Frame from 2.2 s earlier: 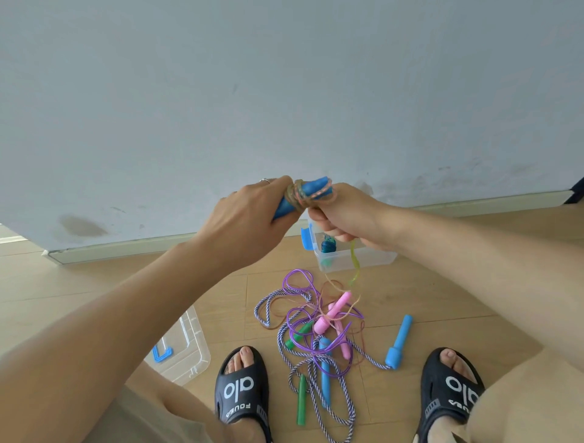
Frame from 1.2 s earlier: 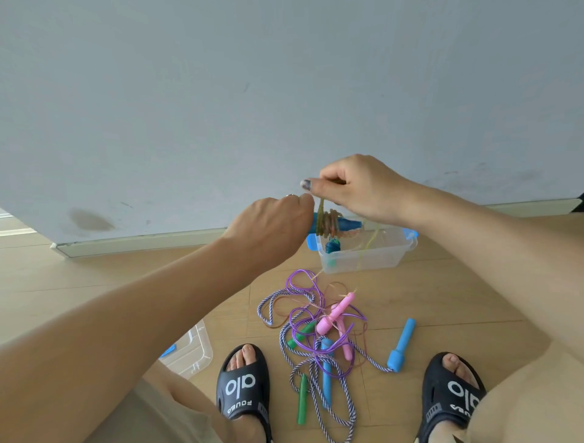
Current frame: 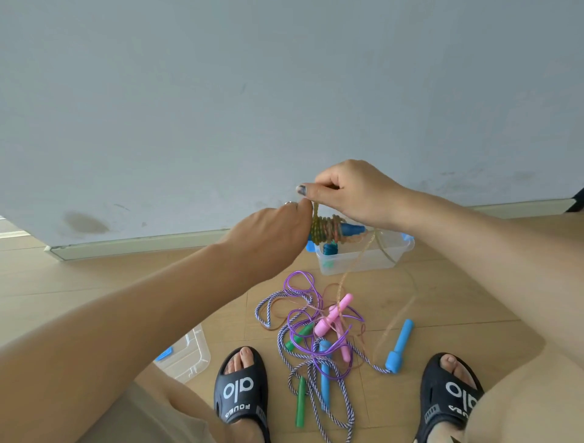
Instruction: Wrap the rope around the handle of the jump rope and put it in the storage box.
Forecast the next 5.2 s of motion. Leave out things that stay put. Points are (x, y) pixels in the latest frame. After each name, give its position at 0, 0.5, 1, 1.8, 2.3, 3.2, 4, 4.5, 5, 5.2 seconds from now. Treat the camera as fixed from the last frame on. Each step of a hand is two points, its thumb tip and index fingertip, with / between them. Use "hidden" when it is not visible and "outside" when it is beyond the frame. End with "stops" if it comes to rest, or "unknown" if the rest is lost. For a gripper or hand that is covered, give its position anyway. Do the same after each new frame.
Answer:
jump rope with blue handles and yellow-tan cord: (324, 229) (299, 182) (308, 228) (268, 221) (310, 213) (312, 225) (305, 226) (315, 220) (328, 222) (317, 223)
left hand: (299, 225)/(300, 211) (283, 198)/(270, 200) (287, 226)/(281, 224) (246, 227)/(241, 232) (298, 227)/(289, 229) (298, 238)/(294, 237) (290, 237)/(282, 239) (341, 223)/(308, 240) (331, 200)/(324, 224) (324, 192)/(318, 227)
right hand: (300, 186)/(344, 195) (308, 208)/(332, 233) (301, 185)/(349, 196) (299, 213)/(338, 232) (313, 198)/(339, 219) (313, 213)/(331, 222) (308, 201)/(311, 203) (296, 185)/(315, 199) (311, 174)/(331, 192) (318, 170)/(334, 200)

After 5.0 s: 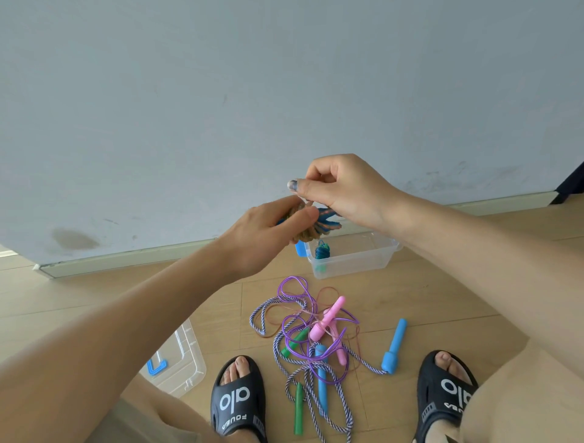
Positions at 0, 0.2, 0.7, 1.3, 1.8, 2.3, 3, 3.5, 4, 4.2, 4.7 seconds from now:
jump rope with blue handles and yellow-tan cord: (309, 227) (300, 229) (291, 229) (292, 237) (294, 237) (296, 233) (298, 234) (294, 226) (294, 230) stops
left hand: (311, 205)/(307, 230) (304, 199)/(301, 233) (298, 195)/(297, 233) (298, 206)/(292, 237) (299, 209)/(300, 227) (298, 200)/(308, 208) (302, 203)/(305, 213) (293, 194)/(299, 205) (292, 199)/(300, 208) (294, 199)/(301, 209) (298, 199)/(303, 212)
right hand: (290, 181)/(312, 198) (297, 177)/(315, 205) (309, 195)/(311, 201) (317, 214)/(315, 211) (315, 218)/(313, 214) (318, 200)/(311, 204) (317, 206)/(310, 208) (314, 198)/(308, 202) (316, 204)/(305, 209) (308, 209)/(301, 214) (307, 211)/(300, 218)

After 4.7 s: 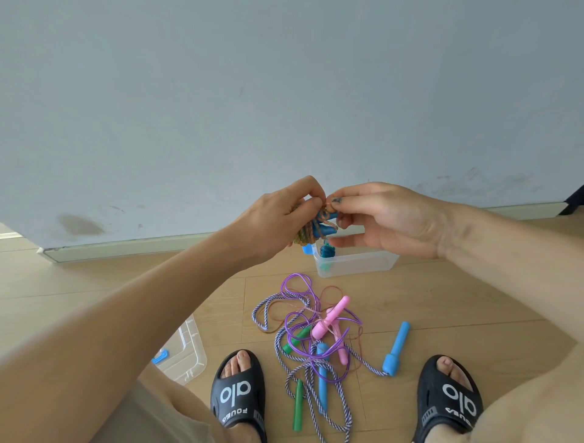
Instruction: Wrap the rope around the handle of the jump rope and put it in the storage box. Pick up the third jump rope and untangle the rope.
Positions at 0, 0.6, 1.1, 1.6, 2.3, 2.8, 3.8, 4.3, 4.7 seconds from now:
jump rope with blue handles and yellow-tan cord: (309, 230) (315, 215) (326, 213) (315, 216) (349, 199) (353, 232) (346, 248) stops
jump rope with green handles and pink cord: (297, 339) (297, 339) (297, 339) (297, 339) (297, 339) (297, 339) (298, 338) (305, 310) (317, 277)
left hand: (317, 196)/(321, 209) (315, 184)/(320, 193) (315, 193)/(313, 200) (332, 183)/(330, 212) (346, 180)/(359, 197) (324, 236)/(324, 233) (293, 295)/(305, 297) (303, 249)/(293, 270) (296, 136)/(328, 180)
right hand: (326, 209)/(319, 215) (324, 187)/(330, 206) (327, 197)/(325, 211) (322, 193)/(325, 203) (348, 195)/(354, 191) (347, 235)/(357, 230) (320, 318)/(314, 311) (321, 233)/(312, 236) (299, 253)/(297, 233)

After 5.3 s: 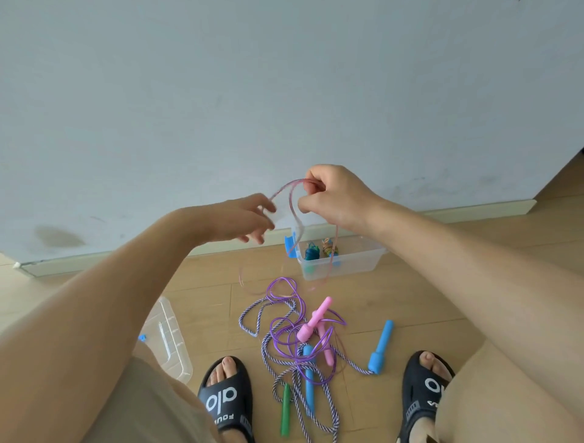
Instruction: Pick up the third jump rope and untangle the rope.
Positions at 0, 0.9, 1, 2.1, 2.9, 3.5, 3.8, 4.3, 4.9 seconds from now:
jump rope with green handles and pink cord: (299, 215) (336, 268) (343, 257) (354, 241) (341, 251) (360, 243) (348, 249) (371, 238) (357, 241)
left hand: (261, 231)/(276, 216) (297, 250)/(310, 223) (302, 246)/(310, 242) (272, 203)/(266, 217) (262, 212)/(258, 217) (276, 238)/(276, 219) (294, 221)/(293, 216) (203, 259)/(202, 252) (258, 230)/(257, 239)
right hand: (305, 206)/(314, 196) (301, 228)/(308, 244) (302, 219)/(310, 238) (307, 210)/(307, 229) (307, 210)/(314, 229) (309, 210)/(314, 227) (302, 208)/(304, 226) (326, 201)/(330, 219) (309, 206)/(314, 226)

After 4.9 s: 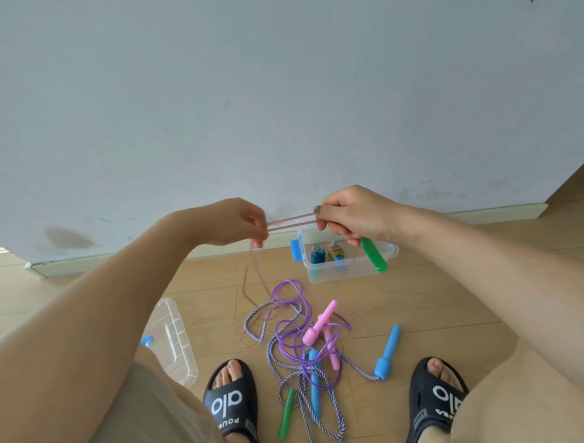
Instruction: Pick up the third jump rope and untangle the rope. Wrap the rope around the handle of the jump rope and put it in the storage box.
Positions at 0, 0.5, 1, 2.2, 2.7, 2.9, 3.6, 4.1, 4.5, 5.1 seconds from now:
jump rope with green handles and pink cord: (365, 247) (352, 256) (348, 255) (355, 247) (367, 249) (346, 257) (349, 244) (307, 224) (303, 218) (290, 203)
left hand: (264, 234)/(264, 243) (298, 227)/(300, 236) (285, 243)/(293, 225) (292, 215)/(287, 229) (257, 246)/(256, 249) (300, 234)/(303, 231) (286, 212)/(272, 201) (322, 231)/(320, 239) (316, 229)/(314, 237) (300, 216)/(296, 228)
right hand: (317, 211)/(322, 231) (303, 207)/(308, 226) (304, 213)/(309, 232) (307, 201)/(308, 220) (312, 209)/(315, 227) (305, 212)/(306, 230) (315, 194)/(310, 206) (324, 195)/(320, 188) (324, 192)/(320, 197) (311, 175)/(321, 204)

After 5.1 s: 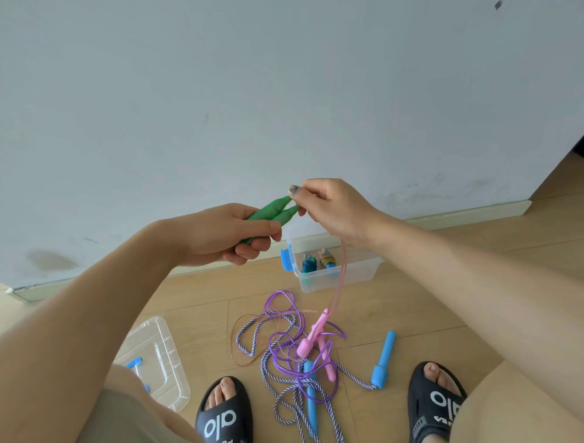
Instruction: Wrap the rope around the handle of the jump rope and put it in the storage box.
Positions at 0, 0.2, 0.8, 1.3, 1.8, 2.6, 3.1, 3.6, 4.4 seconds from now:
jump rope with green handles and pink cord: (270, 216) (264, 213) (274, 229) (287, 238) (300, 249) (266, 206) (284, 227) (296, 242) (269, 223)
left hand: (281, 228)/(278, 241) (272, 224)/(271, 237) (289, 254)/(262, 242) (300, 246)/(270, 245) (311, 257)/(281, 260) (280, 202)/(265, 235) (292, 225)/(283, 237) (305, 254)/(291, 255) (265, 241)/(256, 251)
right hand: (290, 186)/(302, 215) (300, 188)/(303, 201) (292, 244)/(294, 252) (299, 245)/(308, 262) (290, 214)/(322, 223) (292, 221)/(304, 245) (285, 212)/(303, 234) (280, 217)/(311, 224) (285, 234)/(308, 262)

